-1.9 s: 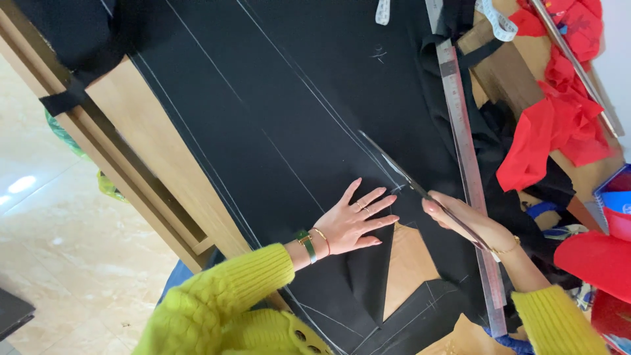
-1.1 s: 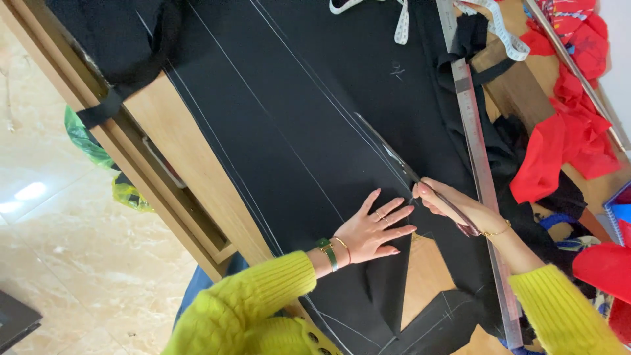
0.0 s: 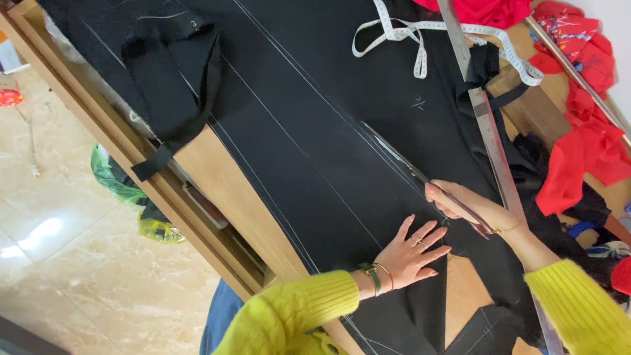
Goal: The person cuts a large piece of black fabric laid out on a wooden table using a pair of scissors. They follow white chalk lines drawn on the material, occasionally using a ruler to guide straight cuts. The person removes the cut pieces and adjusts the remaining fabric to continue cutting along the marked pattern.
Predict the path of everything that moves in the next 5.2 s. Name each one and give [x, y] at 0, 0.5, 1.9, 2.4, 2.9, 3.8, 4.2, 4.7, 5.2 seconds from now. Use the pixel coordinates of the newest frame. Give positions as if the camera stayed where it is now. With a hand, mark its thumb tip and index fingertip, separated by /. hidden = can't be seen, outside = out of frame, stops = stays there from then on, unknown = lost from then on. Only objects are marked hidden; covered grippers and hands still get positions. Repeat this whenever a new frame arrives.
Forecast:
large tailor's scissors: [424, 179] [408, 165] [374, 129] [354, 111] [355, 117] [334, 91] [326, 80] [308, 61] [274, 23]
left hand: [436, 272]/[450, 248] [436, 275]/[450, 247] [433, 277]/[447, 246] [434, 280]/[445, 242] [336, 173]/[341, 138] [323, 164]/[335, 128] [321, 164]/[333, 127] stops
right hand: [423, 183]/[432, 201] [407, 170]/[424, 186] [367, 129]/[384, 147] [350, 114]/[368, 133] [354, 117]/[359, 137] [332, 89]/[336, 111] [322, 79]/[334, 102] [304, 58]/[316, 85] [270, 21]/[286, 54]

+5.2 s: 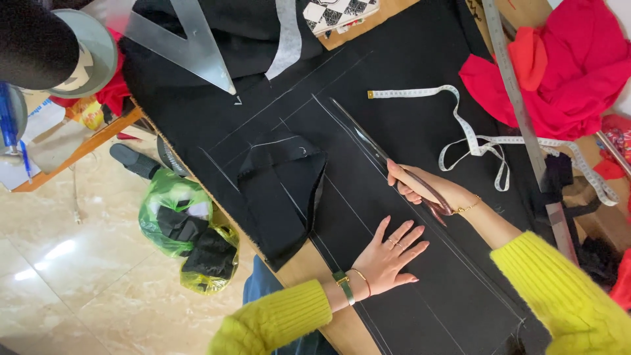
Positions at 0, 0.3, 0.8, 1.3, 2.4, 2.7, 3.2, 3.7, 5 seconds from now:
large tailor's scissors: [387, 161] [387, 159] [377, 151] [368, 145] [431, 263] [430, 337] outside [324, 340] [167, 191]
black fabric offcut with strips: [282, 194] [282, 194] [282, 194] [282, 194] [282, 194] [282, 177] [234, 185] [227, 165] [202, 115]
left hand: [417, 281]/[429, 242] [417, 281]/[429, 241] [418, 281]/[429, 241] [418, 280]/[429, 241] [357, 235]/[353, 201] [293, 222]/[291, 199] [202, 179]/[185, 168] [234, 192]/[229, 188] [188, 143]/[197, 127]
right hand: [387, 162]/[395, 186] [385, 160]/[399, 184] [373, 152]/[389, 178] [369, 147]/[376, 173] [440, 277]/[421, 295] [445, 353]/outside outside outside/[318, 326] [166, 204]/[146, 208]

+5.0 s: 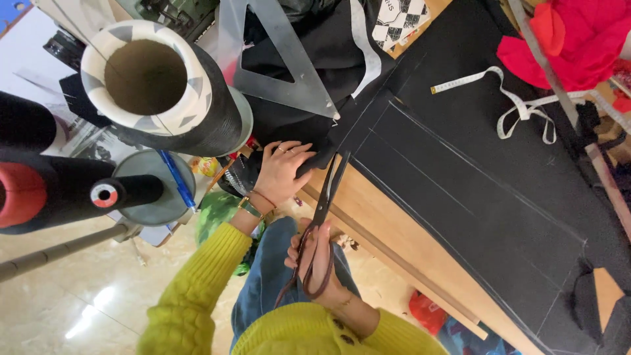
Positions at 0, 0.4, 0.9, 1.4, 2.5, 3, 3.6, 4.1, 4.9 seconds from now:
large tailor's scissors: [321, 212] [317, 187] [317, 182] [321, 179] [338, 157] [345, 143] [353, 133] stops
left hand: [312, 169]/[314, 155] [315, 166]/[315, 155] [314, 167]/[314, 157] [310, 165]/[310, 158] [305, 161]/[308, 156] stops
right hand: [330, 222]/[304, 231] [315, 192]/[296, 196] [315, 187]/[296, 195] [320, 190]/[299, 198] [339, 161]/[315, 175] [347, 146]/[324, 162] [356, 133]/[330, 149] [358, 134]/[332, 150] [360, 130]/[334, 146]

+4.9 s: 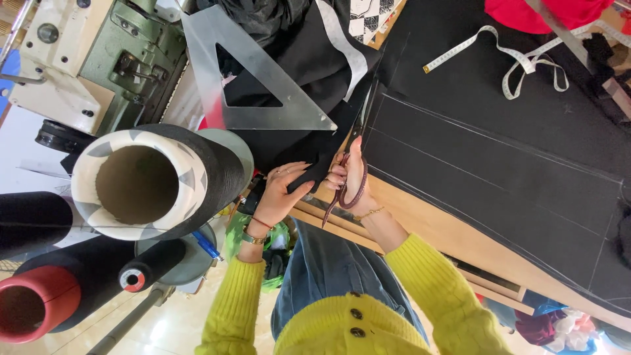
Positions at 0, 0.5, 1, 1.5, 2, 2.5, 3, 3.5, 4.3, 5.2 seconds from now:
large tailor's scissors: [355, 136] [355, 135] [361, 142] [427, 219] [470, 232] [529, 228] [545, 238] [587, 258] [555, 242] [577, 215]
black fabric offcut with strips: [308, 151] [307, 149] [305, 146] [307, 95] [303, 103] stops
chalk-marked black fabric panel: [498, 185] [498, 185] [498, 185] [498, 185] [498, 185] [481, 189] [468, 193] [533, 218] [450, 190] [438, 193]
left hand: [312, 182]/[312, 175] [312, 181]/[312, 174] [311, 174]/[313, 164] [352, 103]/[356, 80] [393, 156]/[392, 136] [356, 136]/[336, 138] [321, 147]/[315, 150] [516, 194]/[511, 177] [392, 148]/[386, 137] [399, 169]/[393, 151]
right hand: [360, 137]/[338, 157] [359, 137]/[339, 158] [373, 143]/[347, 163] [426, 232]/[410, 240] [469, 246]/[460, 253] [527, 245]/[518, 248] [547, 259]/[530, 257] [576, 268]/[556, 263] [544, 253]/[538, 249] [564, 240]/[581, 223]

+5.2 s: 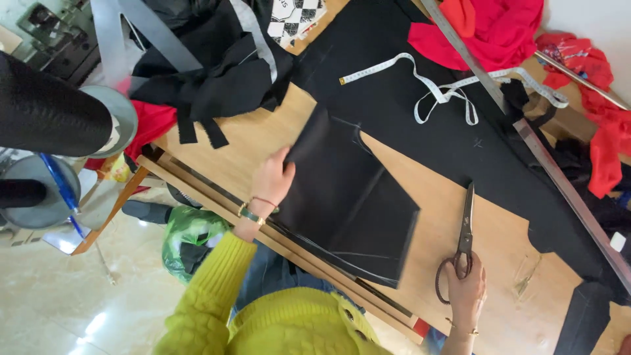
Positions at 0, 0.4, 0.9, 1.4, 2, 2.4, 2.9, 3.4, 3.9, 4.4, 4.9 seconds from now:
large tailor's scissors: [464, 243] [460, 240] [460, 243] [461, 243] [462, 243] [464, 244] [469, 245] [551, 200] [568, 131] [565, 126] [562, 126]
chalk-marked black fabric panel: [345, 202] [335, 194] [339, 200] [354, 204] [297, 18] [281, 31] stops
left hand: [292, 164]/[292, 147] [340, 218]/[338, 191] [330, 182]/[338, 179] [342, 206]/[334, 190] [284, 23]/outside [297, 105]/[294, 70] [358, 167]/[360, 139] [397, 160]/[391, 134] [394, 153]/[390, 131] stops
right hand: [449, 265]/[469, 252] [444, 262]/[467, 250] [442, 262]/[465, 252] [442, 262]/[467, 255] [443, 260]/[468, 255] [445, 262]/[473, 259] [460, 265]/[482, 263] [552, 221]/[573, 210] [578, 154]/[595, 139] [594, 150]/[610, 143] [617, 239]/[626, 244]

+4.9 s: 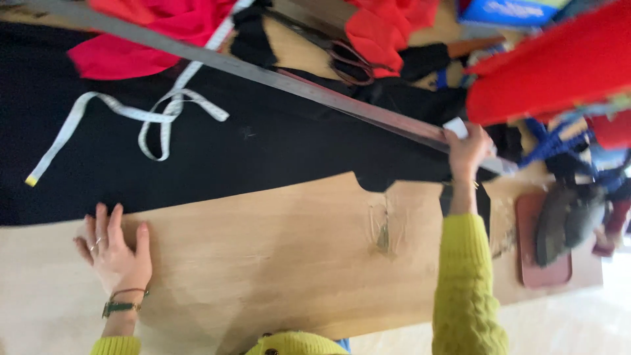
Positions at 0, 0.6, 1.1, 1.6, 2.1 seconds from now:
large remaining black fabric sheet: [207, 138] [207, 138] [207, 138] [207, 138] [202, 173]
white tailor's chalk: [456, 128] [553, 297] [554, 291] [543, 293] [543, 293]
long metal and clear rulers: [286, 84] [286, 84] [286, 84] [286, 84] [299, 99]
left hand: [142, 227]/[120, 208] [147, 226]/[123, 211] [121, 234]/[80, 234] [87, 211]/[56, 221] [83, 265]/[78, 274]
right hand: [449, 130]/[460, 128] [563, 297]/[565, 306] [552, 288]/[555, 285] [532, 242]/[544, 244] [383, 132]/[378, 112]

